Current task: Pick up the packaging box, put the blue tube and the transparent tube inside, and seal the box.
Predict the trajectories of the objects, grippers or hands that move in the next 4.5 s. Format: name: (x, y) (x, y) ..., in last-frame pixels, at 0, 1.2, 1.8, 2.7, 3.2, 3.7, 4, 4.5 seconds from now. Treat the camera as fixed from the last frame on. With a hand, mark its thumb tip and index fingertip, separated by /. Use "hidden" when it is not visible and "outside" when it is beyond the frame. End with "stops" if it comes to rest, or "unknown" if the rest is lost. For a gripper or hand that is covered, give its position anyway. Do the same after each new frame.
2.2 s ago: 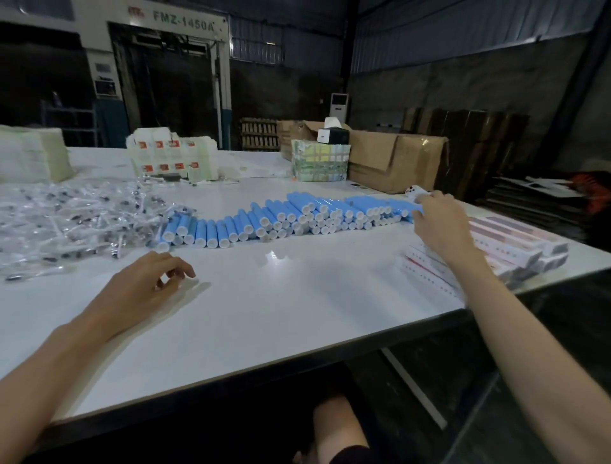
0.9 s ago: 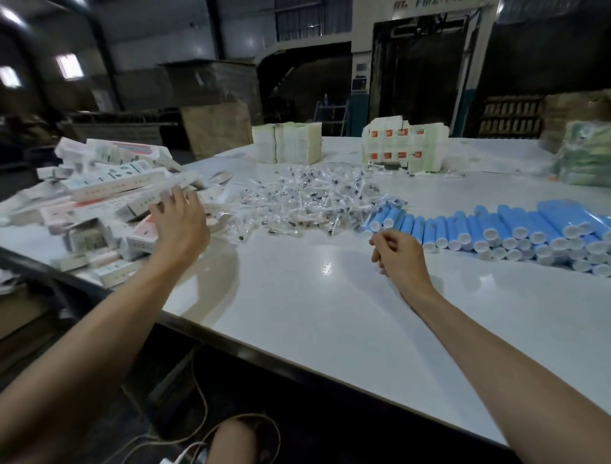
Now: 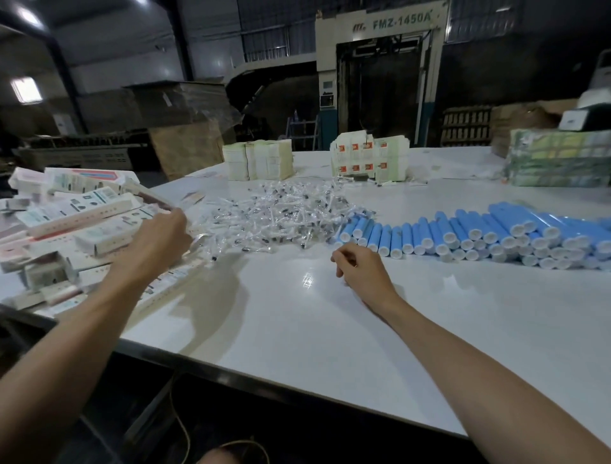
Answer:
white printed packaging box: (172, 251) (311, 240) (322, 250) (326, 260) (302, 243) (302, 243) (313, 246) (320, 254)
blue tube with white cap: hidden (364, 230) (402, 182) (347, 195) hidden hidden hidden hidden
small tube in clear wrapper: hidden hidden hidden hidden hidden hidden (357, 182) (330, 172)
left hand: (178, 234)/(175, 226) (316, 233)/(318, 224) (327, 244)/(332, 233) (335, 248)/(338, 235) (306, 231)/(315, 229) (305, 232)/(313, 232) (318, 237)/(322, 228) (327, 246)/(327, 231)
right hand: (337, 255)/(334, 264) (359, 226)/(364, 224) (404, 178)/(396, 183) (340, 206)/(344, 183) (320, 212)/(311, 227) (286, 223)/(294, 230) (348, 189)/(356, 178) (332, 172)/(339, 156)

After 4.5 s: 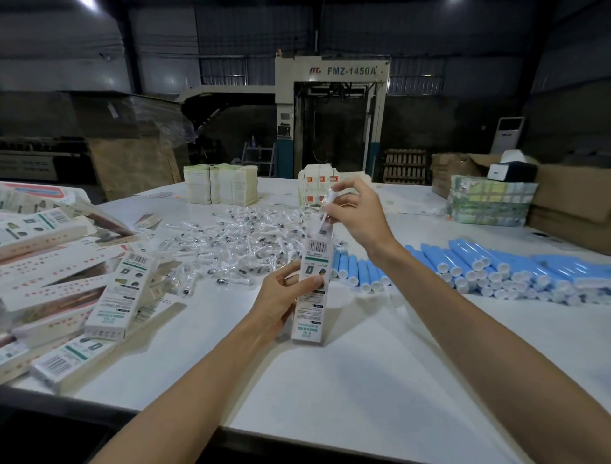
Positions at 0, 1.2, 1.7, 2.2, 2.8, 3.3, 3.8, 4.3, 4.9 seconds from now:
white printed packaging box: (313, 288) (325, 289) (330, 296) (330, 302) (334, 311) (330, 308) stops
left hand: (323, 281)/(317, 264) (332, 278)/(311, 232) (336, 282)/(321, 240) (337, 283)/(322, 247) (343, 290)/(329, 254) (340, 288)/(326, 251) (343, 293)/(323, 249) (343, 292)/(327, 248) (336, 288)/(319, 251)
right hand: (328, 207)/(334, 193) (335, 252)/(338, 231) (337, 255)/(332, 245) (345, 246)/(336, 244) (348, 249)/(345, 250) (339, 244)/(338, 252) (341, 251)/(342, 252) (342, 249)/(339, 257) (334, 261)/(327, 252)

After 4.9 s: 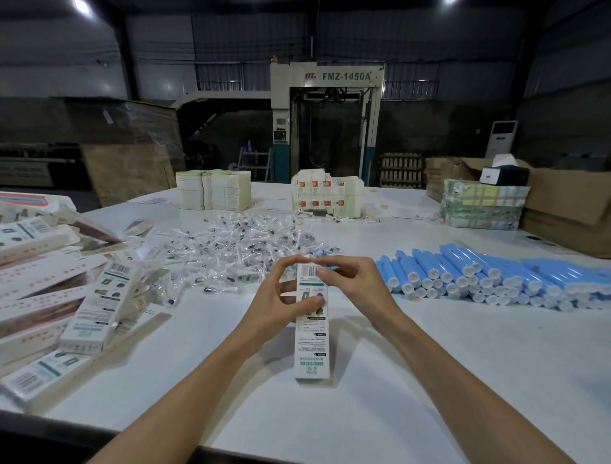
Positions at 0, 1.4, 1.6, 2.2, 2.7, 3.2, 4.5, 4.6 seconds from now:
white printed packaging box: (312, 320) (327, 307) (350, 315) outside outside outside hidden hidden
white printed packaging box: (102, 306) (102, 306) (102, 306) hidden hidden hidden (111, 282) (125, 275)
left hand: (322, 297)/(306, 259) (324, 287)/(300, 258) (330, 302)/(316, 265) (318, 323)/(332, 311) (315, 325)/(330, 318) (322, 322)/(327, 318) (129, 290)/(86, 279) (141, 287)/(99, 271)
right hand: (320, 269)/(313, 260) (332, 278)/(310, 287) (348, 288)/(332, 292) outside outside (558, 300)/(553, 308) (331, 300)/(328, 305) (331, 301)/(329, 305)

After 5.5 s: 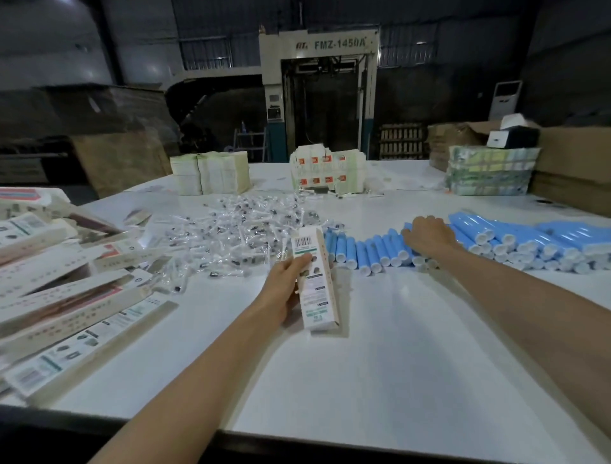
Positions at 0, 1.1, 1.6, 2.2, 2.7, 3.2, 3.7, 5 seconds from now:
white printed packaging box: (316, 280) (321, 292) (324, 294) (266, 270) (269, 268) (288, 270) (310, 283) (315, 285)
blue tube with white cap: (416, 239) (345, 187) (337, 220) hidden hidden hidden hidden hidden
small tube in clear wrapper: hidden hidden hidden hidden hidden (313, 207) (345, 181) hidden
left hand: (311, 259)/(317, 264) (332, 264)/(327, 251) (333, 266)/(333, 257) (265, 247)/(267, 245) (273, 247)/(275, 244) (295, 251)/(294, 244) (327, 259)/(320, 242) (332, 258)/(306, 222)
right hand: (410, 227)/(418, 233) (332, 194)/(367, 142) (330, 230)/(333, 216) (332, 247)/(322, 238) (315, 232)/(297, 213) (322, 208)/(318, 205) (349, 171)/(361, 159) (340, 216)/(331, 209)

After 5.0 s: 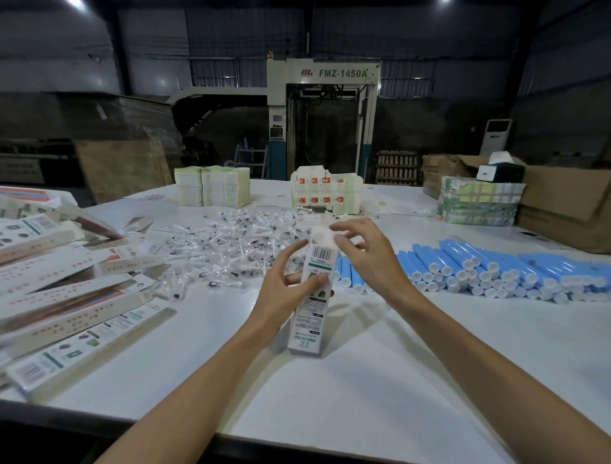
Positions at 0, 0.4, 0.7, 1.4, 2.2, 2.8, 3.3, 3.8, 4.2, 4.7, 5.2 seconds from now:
white printed packaging box: (314, 297) (328, 298) (349, 291) (357, 311) (363, 313) (361, 313) (356, 305) (364, 313) (365, 314) (363, 296) (422, 306)
left hand: (329, 274)/(306, 239) (336, 274)/(316, 237) (355, 266)/(344, 235) (360, 283)/(350, 256) (368, 285)/(354, 255) (369, 288)/(351, 250) (358, 277)/(347, 247) (365, 283)/(351, 255) (365, 283)/(350, 261) (354, 271)/(337, 247) (365, 289)/(357, 260)
right hand: (339, 235)/(331, 228) (339, 272)/(342, 245) (356, 264)/(357, 241) (374, 255)/(367, 257) (380, 246)/(372, 256) (375, 261)/(371, 262) (362, 262)/(358, 248) (364, 265)/(357, 256) (363, 265)/(358, 258) (363, 257)/(362, 245) (398, 273)/(387, 273)

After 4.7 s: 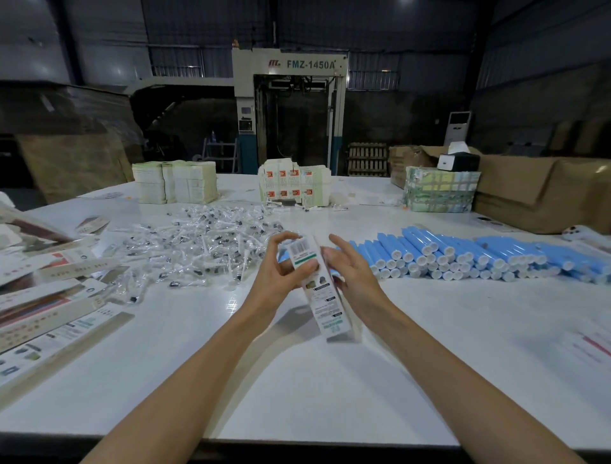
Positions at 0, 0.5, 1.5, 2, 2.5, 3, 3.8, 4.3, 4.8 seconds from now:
white printed packaging box: (319, 287) (373, 292) outside outside outside hidden hidden hidden hidden
white printed packaging box: (36, 295) (36, 295) (36, 295) (36, 295) (36, 295) (36, 295) outside (9, 314) (12, 313)
left hand: (316, 263)/(299, 240) (327, 280)/(319, 251) (318, 295)/(326, 289) (315, 299)/(331, 293) (313, 289)/(316, 290) (279, 281)/(278, 275) (88, 304)/(73, 285) (99, 302)/(69, 283) (99, 295)/(65, 281)
right hand: (324, 248)/(324, 236) (357, 262)/(348, 262) outside outside (367, 239)/(380, 260) (324, 274)/(326, 291) (315, 274)/(318, 294) stops

